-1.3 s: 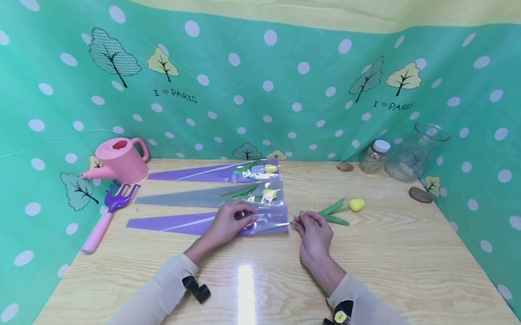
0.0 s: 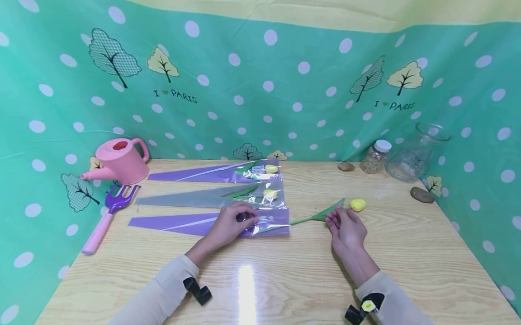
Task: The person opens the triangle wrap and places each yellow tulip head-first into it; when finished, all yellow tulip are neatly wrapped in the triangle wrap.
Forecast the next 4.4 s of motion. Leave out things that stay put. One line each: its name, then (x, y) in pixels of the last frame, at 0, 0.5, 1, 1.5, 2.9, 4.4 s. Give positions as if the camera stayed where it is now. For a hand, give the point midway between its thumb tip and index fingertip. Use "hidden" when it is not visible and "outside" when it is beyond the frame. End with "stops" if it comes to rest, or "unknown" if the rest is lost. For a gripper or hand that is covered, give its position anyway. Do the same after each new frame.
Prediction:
yellow tulip with green stem: (320, 216) (321, 211) (303, 214) (289, 215) (282, 217) (251, 222)
right hand: (337, 207) (337, 203) (318, 210) (301, 212) (317, 214) (283, 222)

